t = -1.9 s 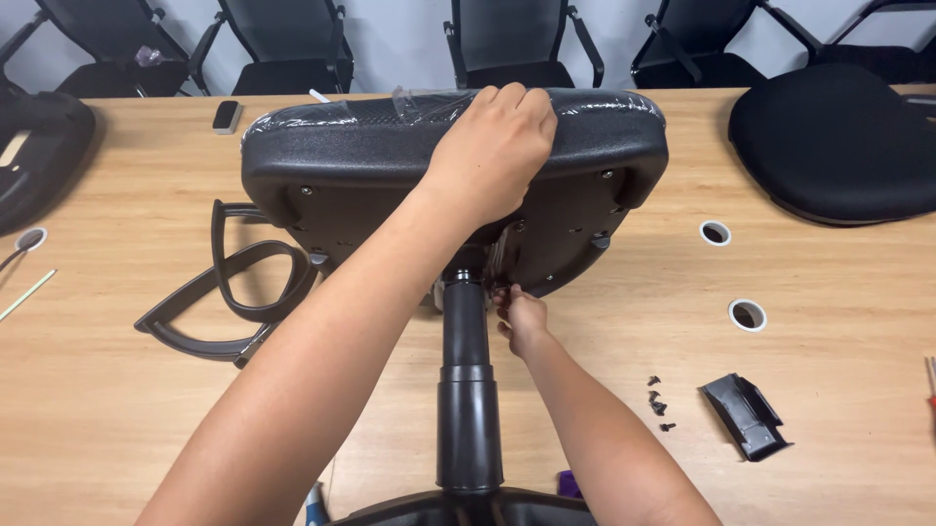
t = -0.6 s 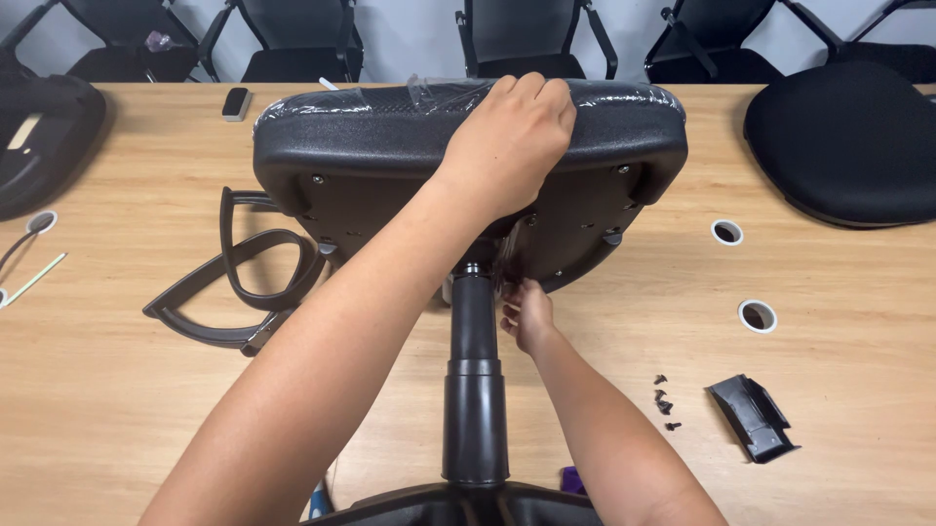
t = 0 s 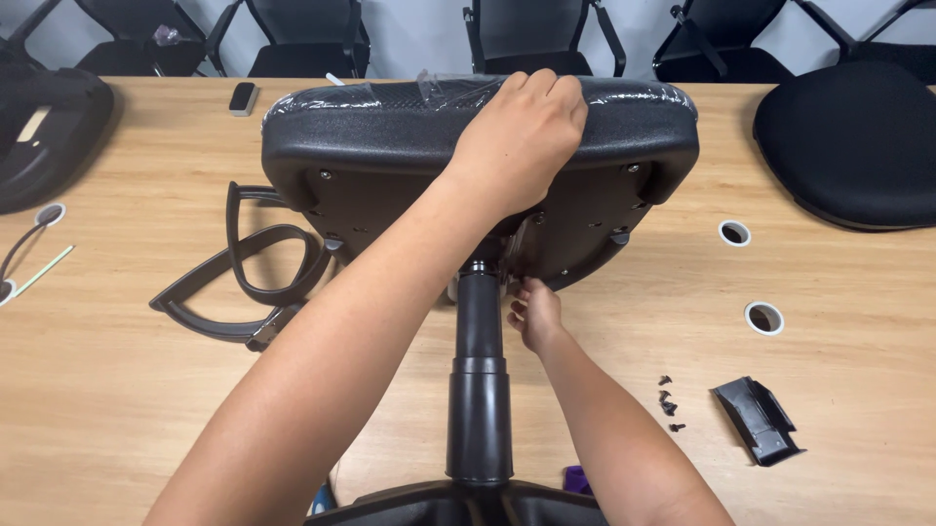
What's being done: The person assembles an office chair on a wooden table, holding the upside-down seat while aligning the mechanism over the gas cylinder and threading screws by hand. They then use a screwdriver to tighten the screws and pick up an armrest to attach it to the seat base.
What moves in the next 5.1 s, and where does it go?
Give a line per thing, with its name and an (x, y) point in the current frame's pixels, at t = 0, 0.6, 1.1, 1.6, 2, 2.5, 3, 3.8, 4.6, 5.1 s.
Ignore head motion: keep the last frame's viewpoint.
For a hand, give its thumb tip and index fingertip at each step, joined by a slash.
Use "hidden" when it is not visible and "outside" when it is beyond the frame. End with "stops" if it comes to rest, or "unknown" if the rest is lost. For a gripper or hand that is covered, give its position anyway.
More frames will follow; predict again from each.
left hand: (538, 141)/(565, 115) (533, 141)/(562, 116) (535, 140)/(566, 114) (534, 141)/(562, 118) (535, 142)/(560, 123) (537, 142)/(565, 118) (537, 160)/(560, 127) (542, 169)/(563, 123) (540, 189)/(549, 109) (430, 309)/(441, 300)
right hand: (530, 279)/(518, 286) (528, 279)/(517, 285) (526, 279)/(514, 287) (523, 279)/(515, 286) (525, 282)/(520, 284) (526, 279)/(514, 285) (520, 279)/(514, 281) (524, 280)/(514, 286) (524, 278)/(506, 292) (507, 255)/(506, 277)

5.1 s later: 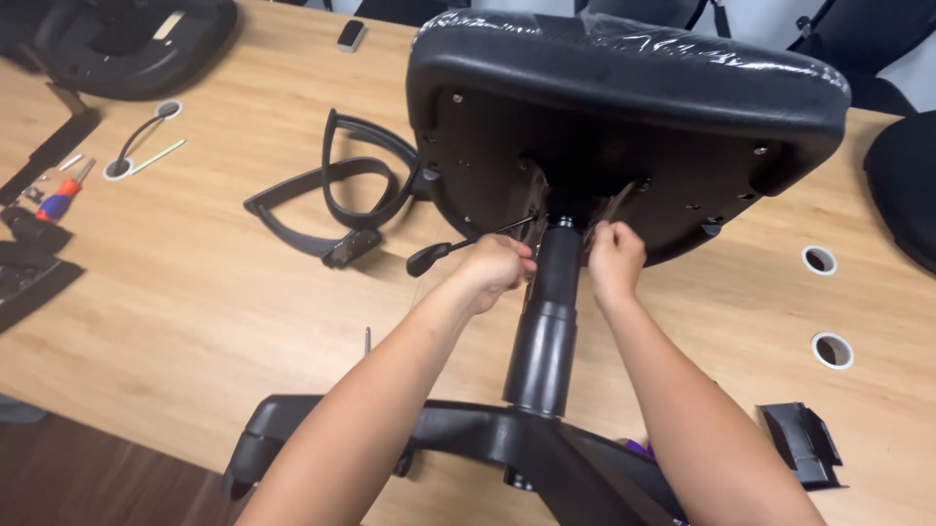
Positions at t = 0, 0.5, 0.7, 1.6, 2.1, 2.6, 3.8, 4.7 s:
black office chair (seat with gas cylinder and wheeled base): (573, 190) (577, 192) (577, 189) (588, 202) stops
left hand: (517, 258)/(528, 252) (511, 246)/(512, 259) (501, 255)/(502, 255) (518, 256)/(515, 249) stops
right hand: (603, 222)/(595, 243) (563, 222)/(569, 238) (556, 219)/(562, 234) (542, 247)/(545, 247) (550, 246)/(553, 246) stops

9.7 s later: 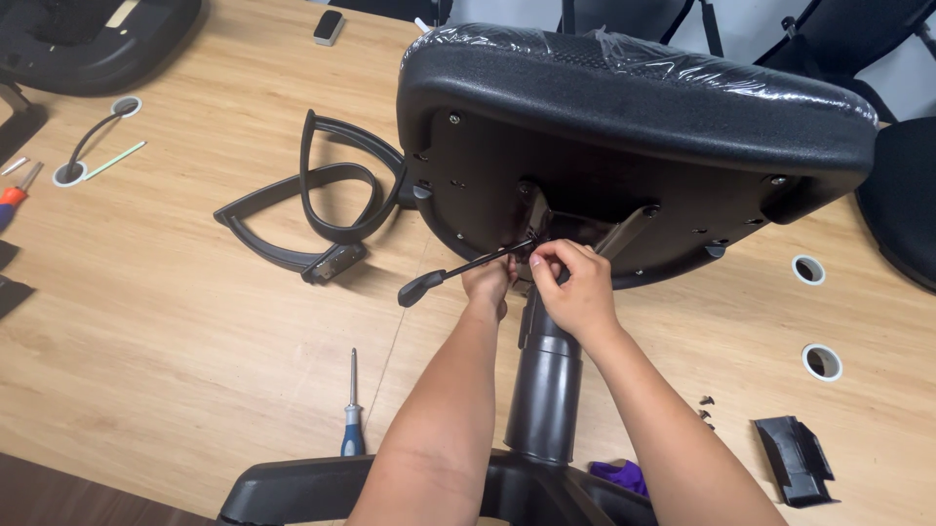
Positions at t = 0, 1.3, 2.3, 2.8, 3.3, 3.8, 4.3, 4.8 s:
right hand: (535, 258)/(537, 257) (535, 257)/(536, 256) (531, 260)/(533, 260) (736, 229)/(745, 226) (790, 213)/(864, 209) (817, 182)/(835, 172) (815, 197)/(839, 183) (768, 212)/(804, 203)

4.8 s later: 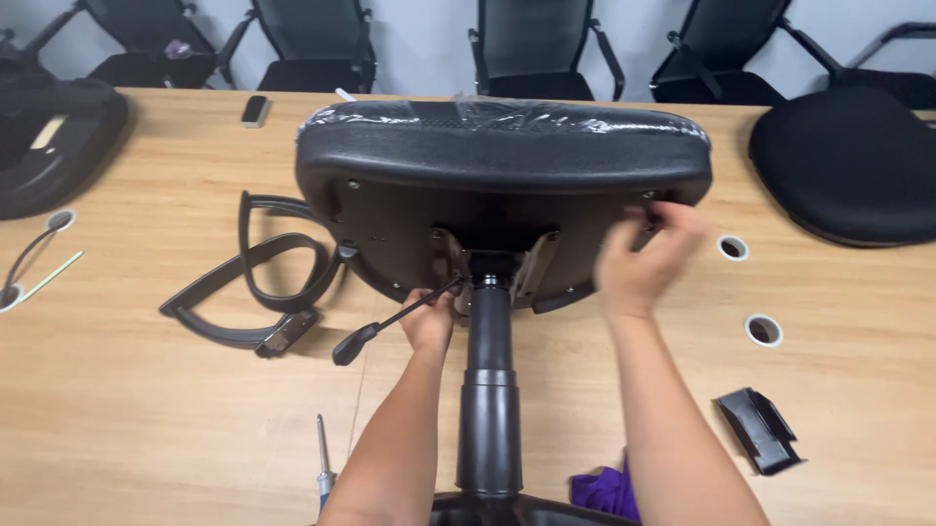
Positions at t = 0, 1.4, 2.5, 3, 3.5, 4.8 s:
right hand: (633, 215)/(657, 203) (525, 242)/(537, 234) stops

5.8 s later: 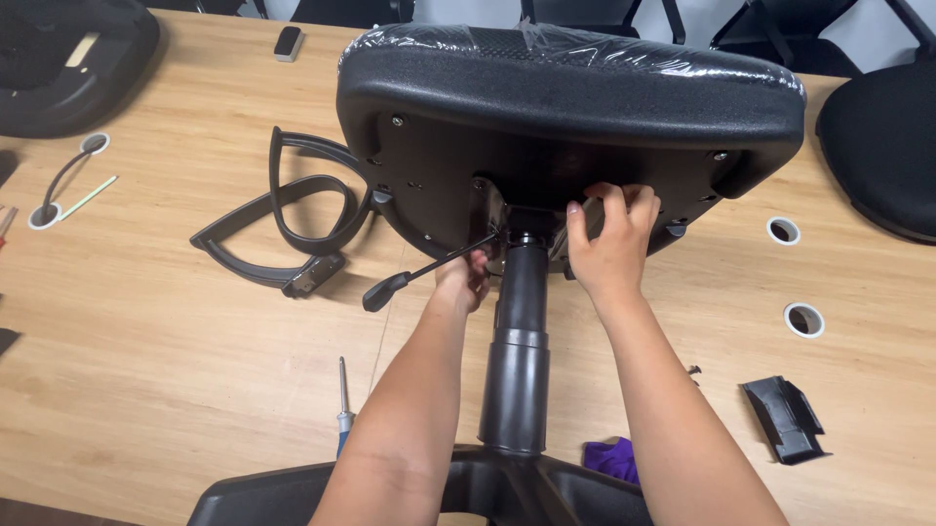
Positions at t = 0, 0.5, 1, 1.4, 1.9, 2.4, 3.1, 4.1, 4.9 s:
black office chair (seat with gas cylinder and wheeled base): (534, 202) (533, 202) (533, 202) (527, 200) (535, 182) (543, 193) (535, 195) stops
left hand: (463, 248)/(473, 254) (468, 247)/(475, 252) (467, 248)/(472, 250) (483, 262)/(486, 264) (530, 227)/(500, 229) (555, 284)/(513, 267) (509, 203)/(478, 190) (419, 273)/(403, 263) (363, 398)/(364, 375)
right hand: (572, 207)/(588, 195) (571, 208)/(587, 194) (572, 209)/(587, 194) (580, 200)/(590, 194) (593, 210)/(596, 209) (568, 252)/(555, 258) (567, 249)/(554, 252) (419, 281)/(435, 276) (365, 369)/(360, 349)

